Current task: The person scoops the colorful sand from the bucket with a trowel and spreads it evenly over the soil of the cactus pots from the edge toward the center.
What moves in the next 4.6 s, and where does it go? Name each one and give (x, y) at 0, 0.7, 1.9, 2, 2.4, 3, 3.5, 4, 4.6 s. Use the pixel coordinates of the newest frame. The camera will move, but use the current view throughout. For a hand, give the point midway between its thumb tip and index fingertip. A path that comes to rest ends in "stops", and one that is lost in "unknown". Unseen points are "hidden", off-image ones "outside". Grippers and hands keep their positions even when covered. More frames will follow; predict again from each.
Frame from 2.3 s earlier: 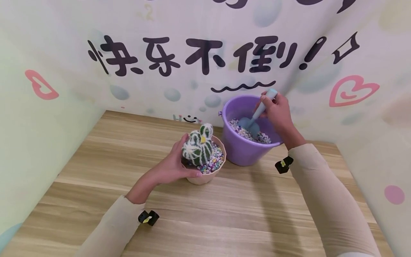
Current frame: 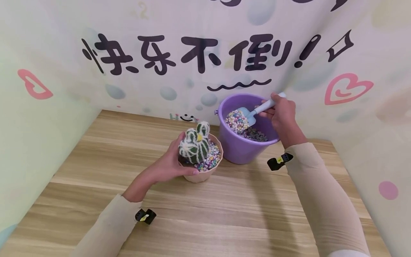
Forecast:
light blue trowel: (253, 113) (261, 108) (271, 118) (270, 120) (271, 123) (270, 133) (266, 139) (262, 144) (258, 150)
right hand: (272, 95) (282, 92) (296, 102) (296, 103) (297, 108) (298, 119) (293, 124) (287, 128) (282, 133)

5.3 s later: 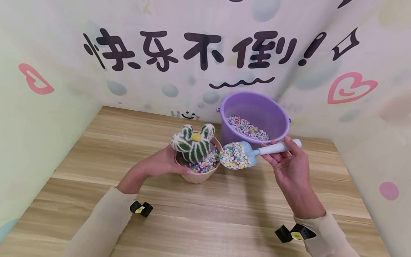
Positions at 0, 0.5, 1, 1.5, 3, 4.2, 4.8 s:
light blue trowel: (256, 152) (254, 151) (251, 151) (247, 150) (243, 145) stops
right hand: (283, 137) (282, 138) (278, 138) (276, 138) (270, 133) stops

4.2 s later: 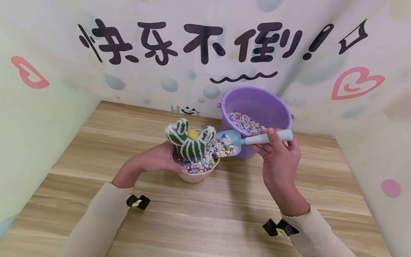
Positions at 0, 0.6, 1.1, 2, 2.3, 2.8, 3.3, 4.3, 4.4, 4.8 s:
light blue trowel: (243, 141) (242, 143) (240, 140) (239, 135) (238, 133) (237, 132) (237, 131) (232, 128) stops
left hand: (190, 154) (187, 149) (186, 149) (185, 149) (186, 149) (185, 151) (188, 151) (189, 148) stops
right hand: (270, 129) (270, 130) (269, 127) (264, 122) (263, 121) (262, 120) (261, 119) (254, 119) (253, 119) (250, 119)

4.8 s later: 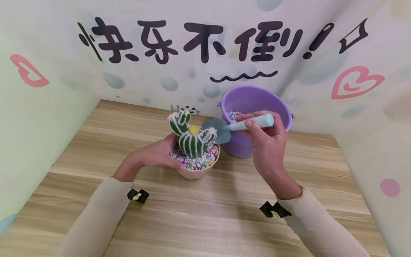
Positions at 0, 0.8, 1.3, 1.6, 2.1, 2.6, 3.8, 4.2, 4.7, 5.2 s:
light blue trowel: (229, 127) (230, 126) (243, 119) (251, 113) (265, 101) (274, 95) (264, 98) (258, 100) (256, 101) (254, 103)
right hand: (250, 118) (253, 115) (269, 104) (279, 96) (297, 82) (303, 75) (276, 79) (265, 82) (261, 85) (259, 90)

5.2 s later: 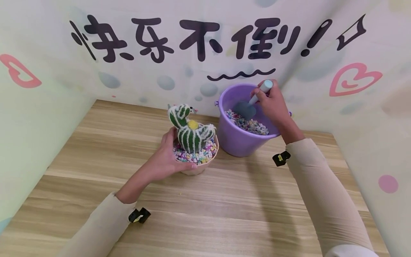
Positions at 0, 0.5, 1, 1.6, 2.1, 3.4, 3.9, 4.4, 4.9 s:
light blue trowel: (252, 102) (252, 107) (255, 111) (256, 113) (254, 115) (254, 112) (255, 108) (260, 103) (265, 100)
right hand: (257, 88) (258, 87) (263, 87) (267, 88) (266, 90) (270, 89) (275, 87) (281, 84) (289, 82)

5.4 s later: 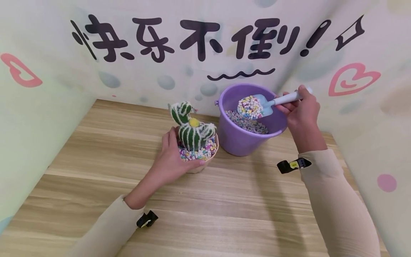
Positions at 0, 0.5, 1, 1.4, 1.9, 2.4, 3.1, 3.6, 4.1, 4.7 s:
light blue trowel: (272, 104) (271, 108) (270, 111) (269, 112) (269, 113) (268, 114) (264, 117) (260, 119) (257, 122) (253, 123)
right hand: (299, 87) (301, 93) (301, 96) (301, 98) (301, 99) (302, 100) (295, 102) (292, 102) (287, 105) (282, 106)

